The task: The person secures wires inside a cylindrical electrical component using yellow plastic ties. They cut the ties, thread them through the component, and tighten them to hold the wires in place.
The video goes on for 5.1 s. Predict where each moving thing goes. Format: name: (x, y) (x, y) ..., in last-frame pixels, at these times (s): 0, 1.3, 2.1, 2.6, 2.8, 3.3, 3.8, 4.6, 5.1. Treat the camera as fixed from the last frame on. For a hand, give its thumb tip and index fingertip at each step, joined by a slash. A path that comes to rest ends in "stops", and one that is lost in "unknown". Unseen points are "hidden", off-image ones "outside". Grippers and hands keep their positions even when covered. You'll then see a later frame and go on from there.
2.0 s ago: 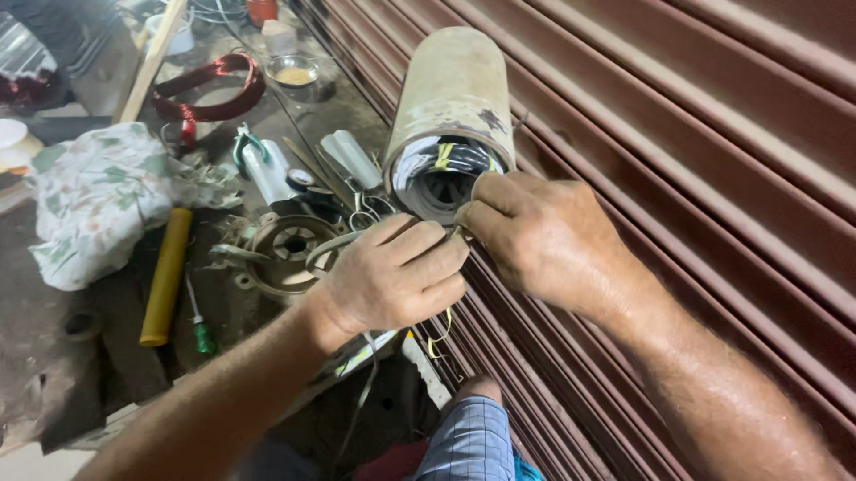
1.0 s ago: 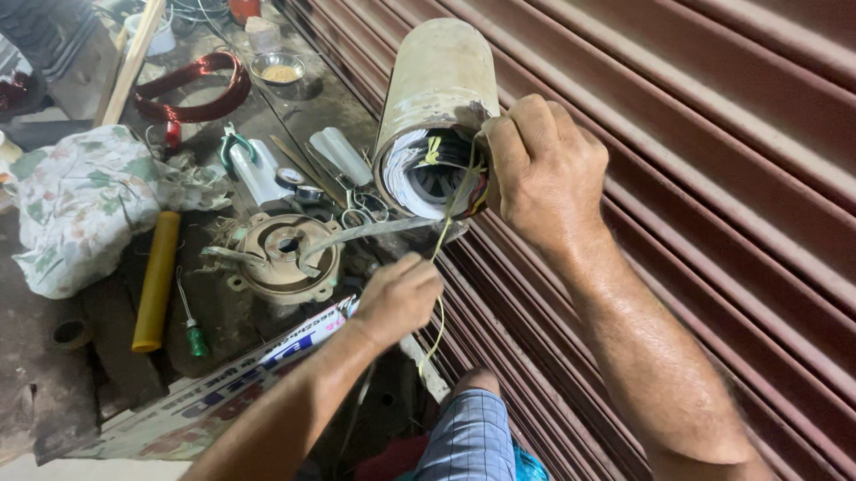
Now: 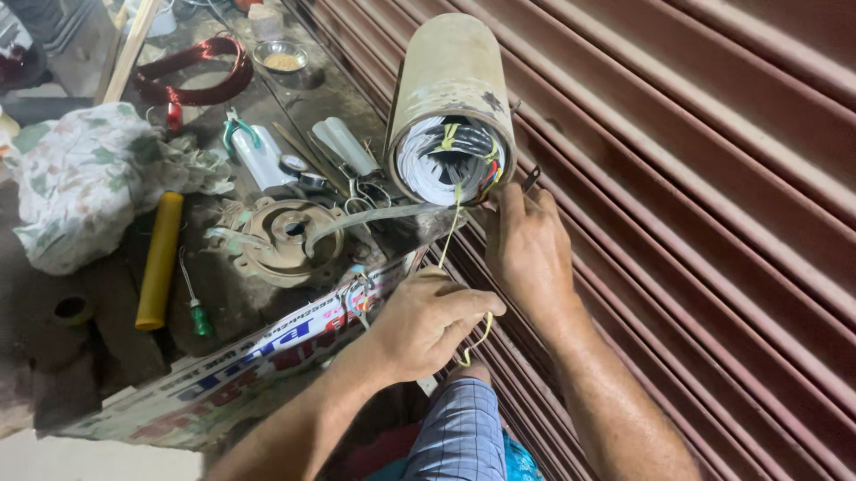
yellow plastic tie: (445, 251) (443, 258) (459, 207) (481, 238) (469, 252) (462, 238) (461, 243) (542, 221) (531, 228)
left hand: (482, 317)/(498, 309) (471, 309)/(483, 304) (479, 276)/(490, 268) (457, 241)/(454, 234) (459, 236)/(457, 238) (460, 251)/(465, 255) (448, 254)/(450, 240) (396, 221)/(402, 218) (460, 231)/(443, 246)
right hand: (489, 213)/(496, 198) (487, 218)/(493, 206) (471, 182)/(484, 188) (489, 257)/(503, 260) (477, 284)/(483, 285) (468, 291)/(472, 271) (472, 276)/(487, 269) (623, 238)/(612, 250) (663, 241)/(632, 246)

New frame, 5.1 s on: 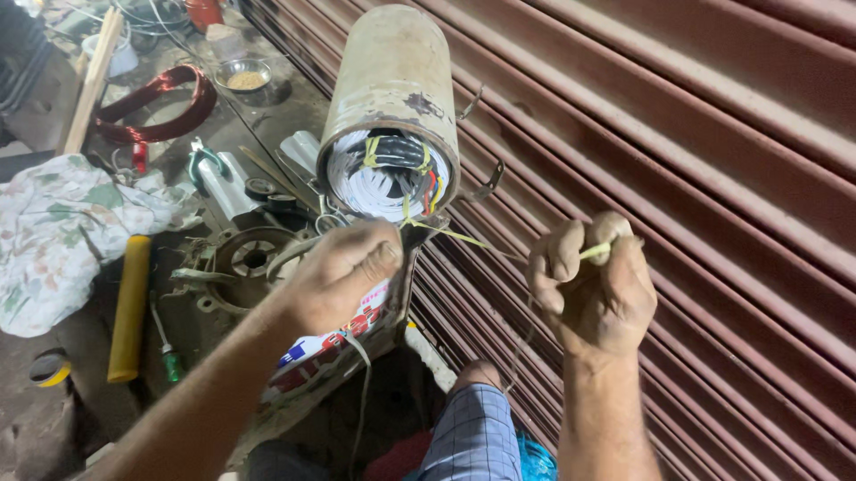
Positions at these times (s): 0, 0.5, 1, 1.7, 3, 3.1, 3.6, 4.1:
yellow plastic tie: (475, 242) (493, 229) (481, 234) (469, 254) stops
large metal scissors: (316, 203) (316, 203) (316, 203) (315, 202) (444, 372) (459, 376) (592, 386) (589, 338)
left hand: (402, 251)/(391, 269) (392, 273)/(377, 265) (342, 253)/(339, 242) (366, 449)/(361, 443) (378, 263)/(360, 217) (402, 238)/(381, 189) (400, 225)/(391, 172) (389, 219)/(395, 175)
right hand: (631, 240)/(596, 249) (609, 212)/(605, 237) (587, 286)/(585, 288) (346, 225)/(343, 215) (494, 429)/(502, 418) (520, 438)/(527, 427) (546, 412)/(553, 400) (551, 387)/(558, 372)

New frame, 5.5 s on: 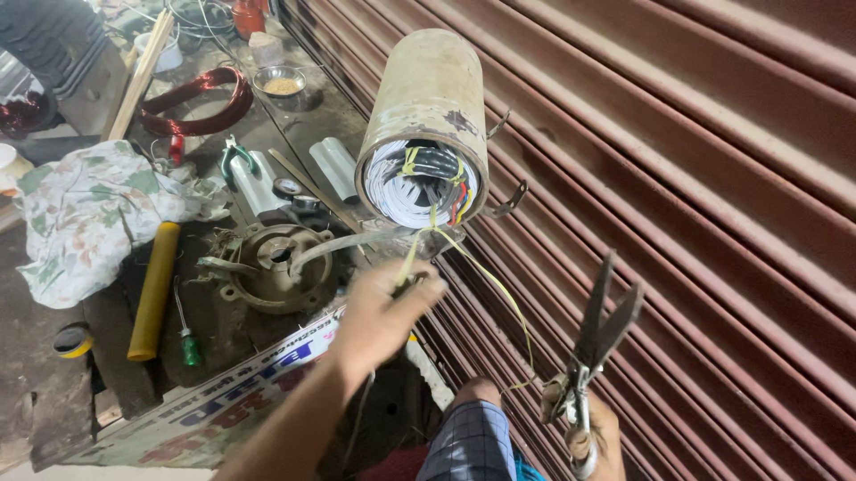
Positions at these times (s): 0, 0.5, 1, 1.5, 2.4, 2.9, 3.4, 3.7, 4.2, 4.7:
yellow plastic tie: (481, 271) (437, 290) (412, 282) (406, 285) (356, 431) (347, 423) (350, 387) (380, 354) (401, 351) (403, 355)
large metal scissors: (586, 367) (569, 365) (460, 341) (448, 311) (437, 363) (382, 257) (351, 239) stops
left hand: (434, 284)/(433, 271) (435, 283)/(447, 313) (406, 293)/(417, 317) (400, 299)/(401, 331) (312, 380)/(321, 396) (350, 445)/(350, 459) (297, 371)/(311, 370) (372, 342)/(360, 310) outside outside
right hand: (589, 439)/(553, 391) (589, 439)/(546, 389) (498, 392)/(452, 381) (501, 359)/(450, 372) (443, 424)/(448, 413) (381, 271)/(390, 271) (378, 339)/(374, 324) (389, 377)/(382, 369) (412, 377)/(409, 379) (414, 381)/(408, 382)

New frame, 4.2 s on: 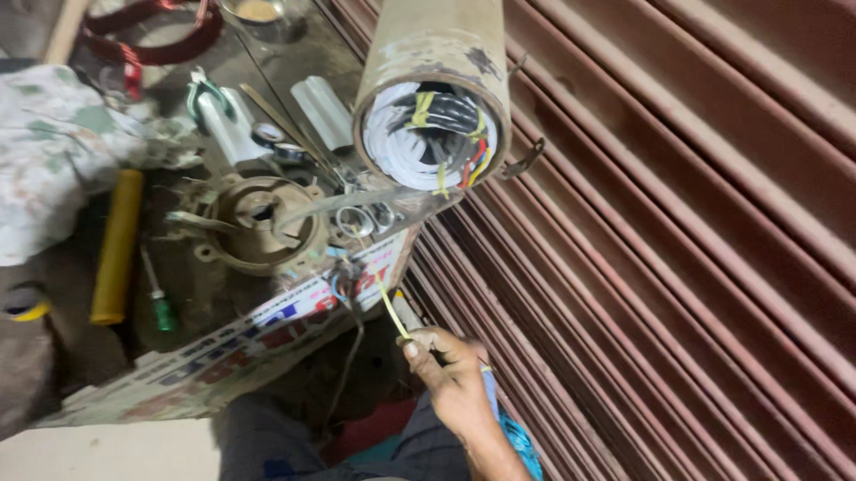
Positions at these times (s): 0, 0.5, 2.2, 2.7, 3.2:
yellow plastic tie: (396, 318) (398, 322) (406, 327) (406, 328) (440, 291)
right hand: (406, 344)/(403, 346) (408, 348)/(402, 348) (418, 360)/(415, 358) (417, 356)/(414, 355) (448, 338)/(440, 333)

